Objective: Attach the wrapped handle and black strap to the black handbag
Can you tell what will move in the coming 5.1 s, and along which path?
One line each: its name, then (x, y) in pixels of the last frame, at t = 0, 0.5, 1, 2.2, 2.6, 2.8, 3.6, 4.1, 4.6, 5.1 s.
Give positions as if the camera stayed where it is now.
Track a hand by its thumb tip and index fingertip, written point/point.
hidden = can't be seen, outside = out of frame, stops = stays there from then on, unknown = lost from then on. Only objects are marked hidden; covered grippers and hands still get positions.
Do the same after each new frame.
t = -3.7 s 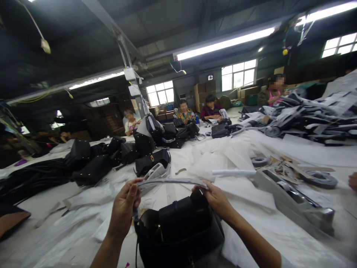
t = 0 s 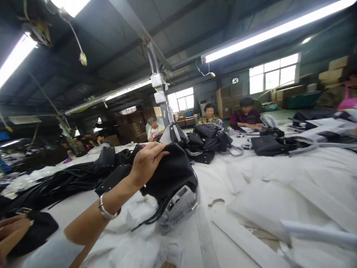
plain black handbag: (170, 171) outside hidden outside outside outside outside outside outside outside
left hand: (168, 151)/(170, 145) outside unknown

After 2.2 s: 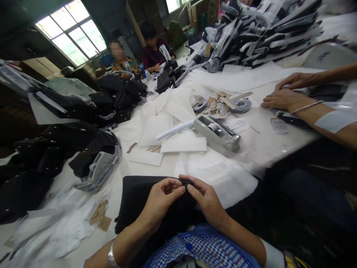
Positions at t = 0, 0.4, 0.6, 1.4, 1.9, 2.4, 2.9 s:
plain black handbag: (153, 208) (153, 209) (153, 208) (154, 206) (150, 208) (146, 213) (149, 219)
left hand: (185, 189)/(182, 186) (185, 188)/(182, 186) (185, 186)/(183, 185) (185, 186)/(182, 185) (180, 192)/(181, 190) (194, 204)/(192, 189) (190, 154)/(189, 155)
right hand: (189, 186)/(183, 177) (188, 186)/(183, 173) (189, 186)/(184, 173) (192, 180)/(185, 171) (191, 178)/(181, 176) (213, 152)/(205, 154) (233, 157)/(221, 152)

